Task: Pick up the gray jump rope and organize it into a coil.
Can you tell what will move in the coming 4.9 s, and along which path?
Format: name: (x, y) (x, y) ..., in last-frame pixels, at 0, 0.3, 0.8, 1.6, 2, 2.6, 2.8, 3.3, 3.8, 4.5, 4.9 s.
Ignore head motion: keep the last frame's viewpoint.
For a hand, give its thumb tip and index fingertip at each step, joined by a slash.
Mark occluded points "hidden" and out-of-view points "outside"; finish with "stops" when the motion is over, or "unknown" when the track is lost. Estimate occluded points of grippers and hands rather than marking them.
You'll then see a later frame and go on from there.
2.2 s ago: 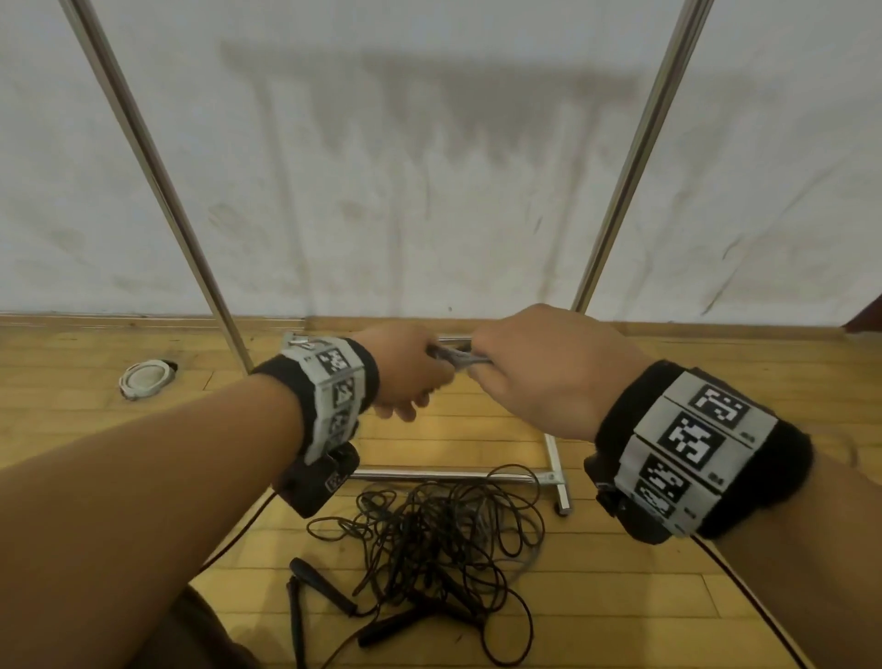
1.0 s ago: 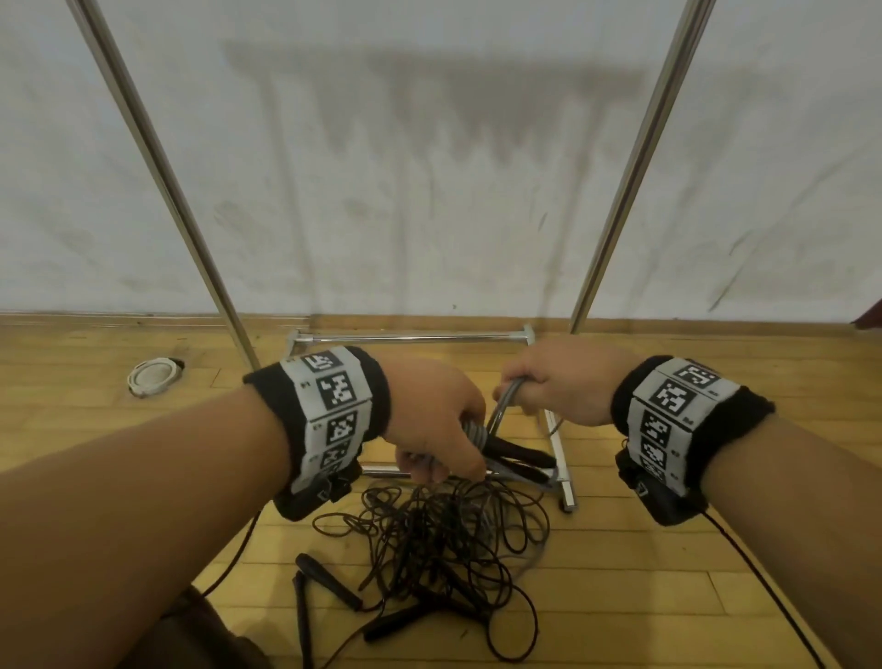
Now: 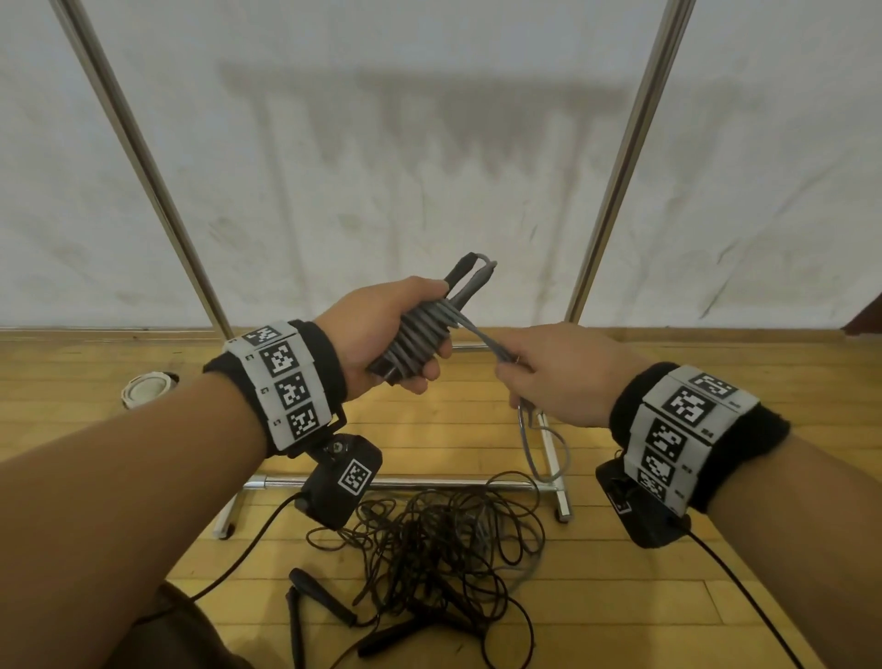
gray jump rope: (425, 328) (499, 428) (467, 377) (426, 329) (515, 461) (447, 369) (451, 355) (456, 347) (466, 369) (464, 350) (495, 394)
left hand: (445, 286)/(449, 321) (511, 428)/(508, 423) (470, 388)/(468, 397) (448, 286)/(461, 318) (519, 488)/(497, 481) (484, 340)/(483, 344) (485, 290)/(486, 337) (480, 300)/(489, 330) (513, 334)/(504, 349) (506, 355)/(494, 356) (510, 422)/(493, 415)
right hand: (495, 358)/(507, 380) (500, 396)/(500, 405) (477, 370)/(494, 385) (507, 345)/(509, 373) (504, 408)/(515, 416) (490, 329)/(498, 348) (494, 327)/(499, 347) (507, 335)/(517, 359) (534, 347)/(528, 357) (533, 327)/(521, 349) (533, 358)/(506, 362)

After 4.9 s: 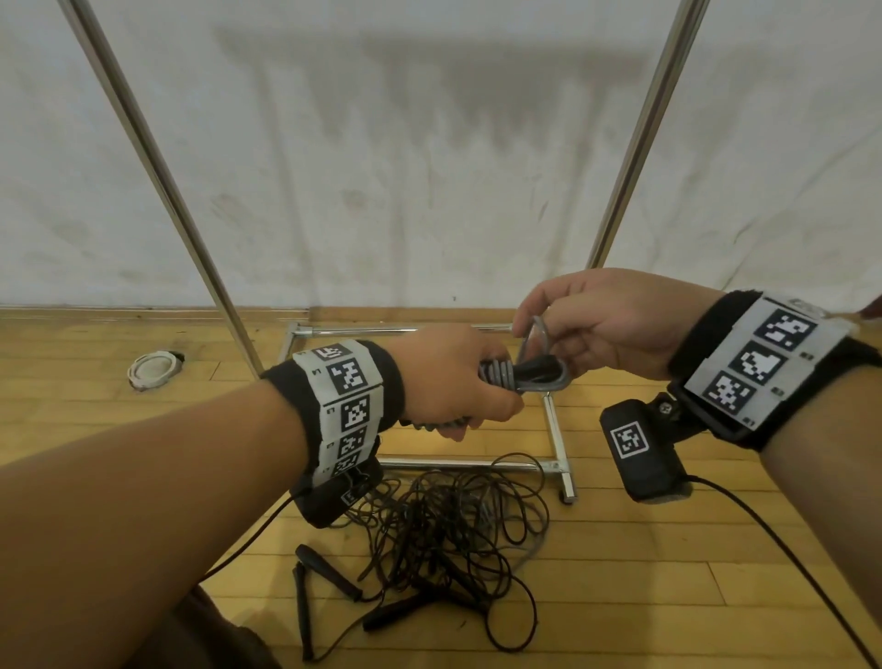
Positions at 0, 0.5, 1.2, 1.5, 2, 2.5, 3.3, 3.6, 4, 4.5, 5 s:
gray jump rope: (503, 374) (501, 366) (487, 354) (463, 321) (466, 313) (463, 355) (472, 340) (470, 330) stops
left hand: (518, 402)/(501, 395) (512, 391)/(507, 375) (481, 377)/(457, 394) (491, 332)/(490, 324) (500, 318)/(492, 318) (524, 290)/(505, 319) (498, 248)/(508, 324) (489, 242)/(502, 307) (495, 245)/(506, 305) stops
right hand: (544, 336)/(516, 341) (520, 317)/(503, 319) (487, 304)/(470, 304) (496, 286)/(493, 267) (495, 290)/(505, 268) (500, 292)/(507, 276) (498, 279)/(504, 257) (518, 262)/(494, 234) (524, 261)/(502, 237) (516, 260)/(506, 232) (522, 269)/(502, 231)

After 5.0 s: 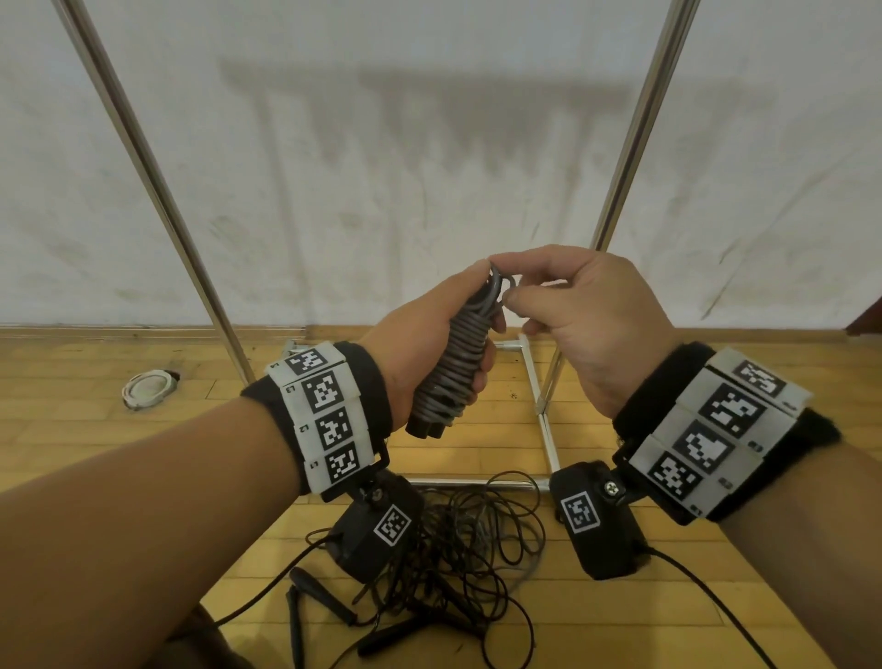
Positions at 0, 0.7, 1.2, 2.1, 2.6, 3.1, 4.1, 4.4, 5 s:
gray jump rope: (460, 356) (469, 366) (467, 364) (476, 372) (467, 379) (512, 324) (508, 354) (506, 400) (478, 420)
left hand: (487, 266)/(501, 330) (492, 273)/(508, 334) (499, 263)/(505, 329) (527, 307)/(516, 334) (528, 338)/(509, 320) (495, 337)/(503, 304) (513, 368)/(519, 352) (540, 338)/(526, 335) (532, 370)/(529, 364)
right hand: (512, 294)/(492, 258) (511, 291)/(498, 265) (516, 288)/(507, 242) (542, 297)/(519, 252) (544, 299)/(512, 268) (563, 302)/(544, 285) (540, 310)/(527, 283) (543, 265)/(538, 245) (529, 296)/(523, 302)

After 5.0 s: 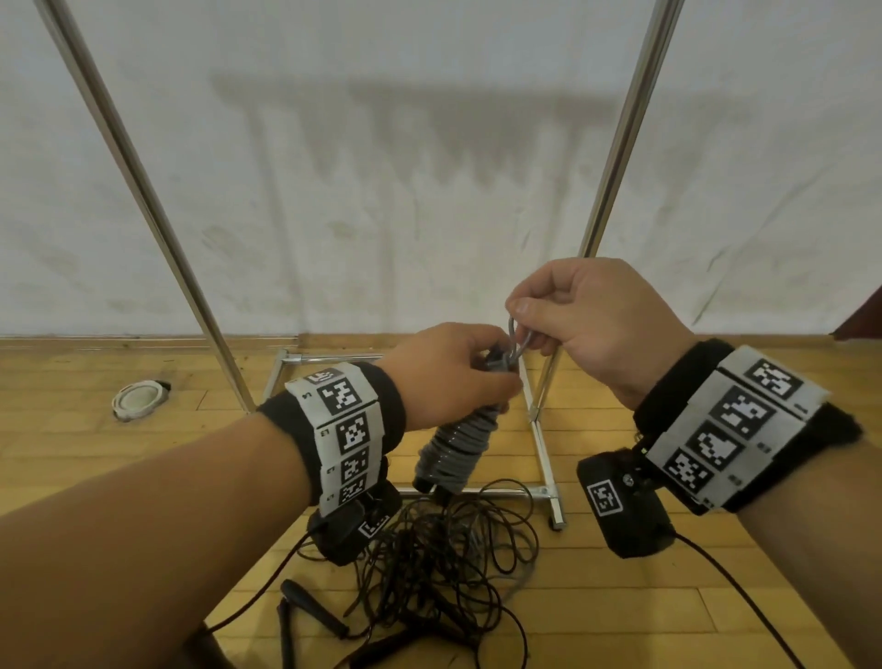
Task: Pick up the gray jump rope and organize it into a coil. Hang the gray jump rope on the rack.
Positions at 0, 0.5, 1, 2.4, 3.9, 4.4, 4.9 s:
gray jump rope: (466, 430) (440, 430) (456, 353) (456, 130) outside hidden hidden
left hand: (519, 380)/(516, 374) (483, 398)/(496, 384) (449, 315)/(443, 304) (430, 28)/(438, 18) outside (467, 481)/(465, 482) (382, 599)/(382, 600)
right hand: (515, 307)/(509, 313) (469, 305)/(486, 292) (452, 263)/(451, 254) (460, 15)/(449, 39) outside (477, 396)/(479, 404) (442, 553)/(447, 566)

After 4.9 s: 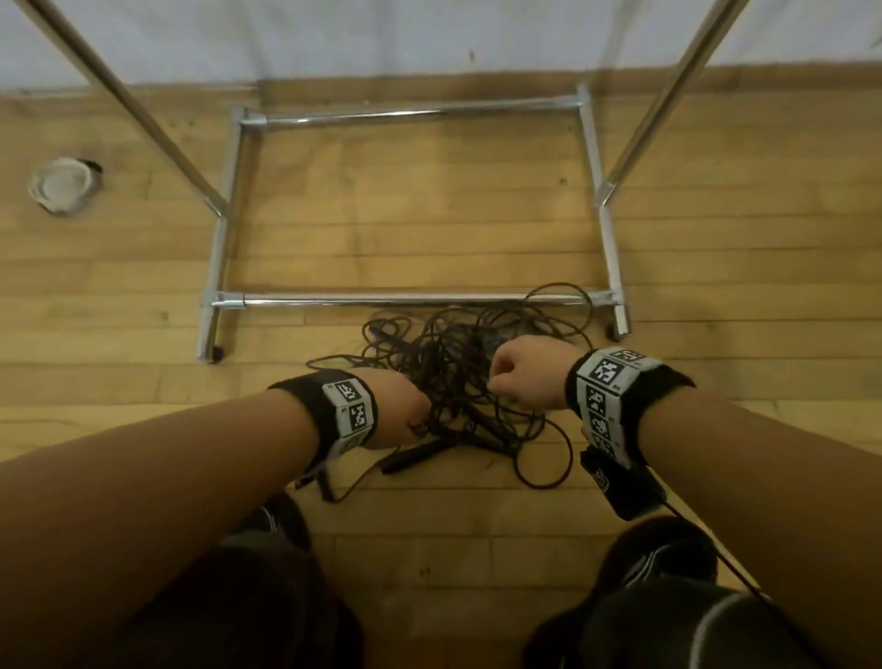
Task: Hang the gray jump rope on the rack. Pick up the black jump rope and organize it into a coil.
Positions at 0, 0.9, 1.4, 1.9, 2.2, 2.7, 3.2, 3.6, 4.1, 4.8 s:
black jump rope: (420, 386) (365, 444) (373, 431) (438, 255) hidden outside outside outside hidden outside
left hand: (411, 422)/(411, 420) (337, 463)/(351, 458) (396, 437)/(393, 424) (422, 230)/(375, 281) unknown
right hand: (485, 379)/(490, 390) (413, 416)/(419, 420) (397, 444)/(397, 438) (370, 288)/(383, 332) outside/(393, 40) outside/(619, 93) (628, 71)/(620, 140) (591, 41)/(623, 98) outside unknown

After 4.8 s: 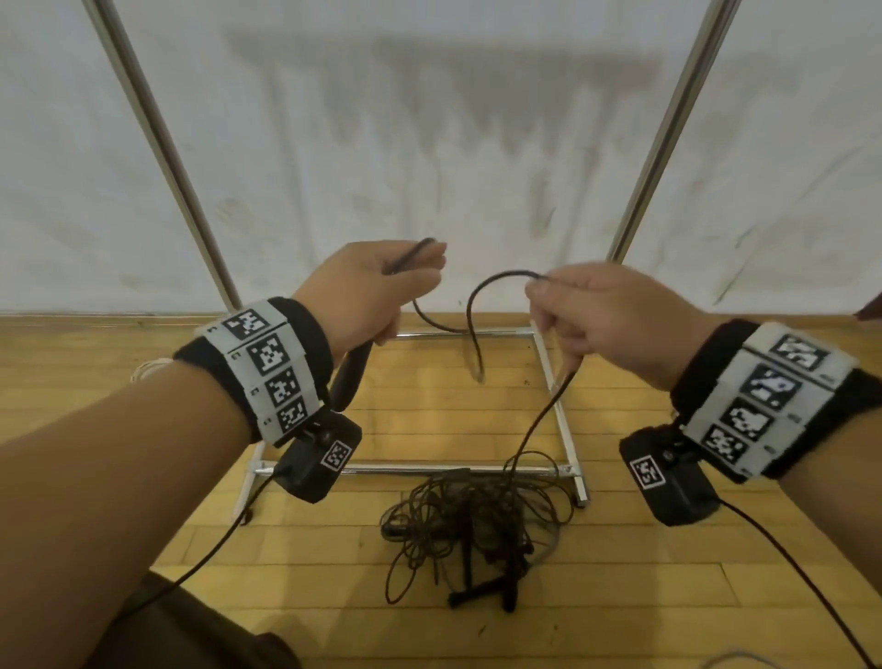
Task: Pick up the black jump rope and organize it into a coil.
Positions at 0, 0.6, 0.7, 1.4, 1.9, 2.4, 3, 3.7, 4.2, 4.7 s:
black jump rope: (466, 328) (433, 330) (426, 275) (503, 366) (467, 336) (451, 421) (474, 370) (463, 299) (486, 366) (450, 411)
left hand: (434, 273)/(444, 250) (412, 206)/(421, 230) (366, 177)/(378, 203) (498, 312)/(506, 304) (416, 200)/(426, 210) (403, 231)/(411, 232) (440, 227)/(442, 247) (338, 196)/(341, 197) (483, 274)/(483, 294) (370, 240)/(371, 247)
right hand: (530, 283)/(538, 333) (522, 371)/(525, 395) (538, 416)/(537, 440) (524, 301)/(526, 347) (535, 335)/(540, 367) (569, 239)/(552, 278) (534, 334)/(530, 359) (617, 194)/(588, 235) (532, 310)/(528, 345) (576, 390)/(587, 422)

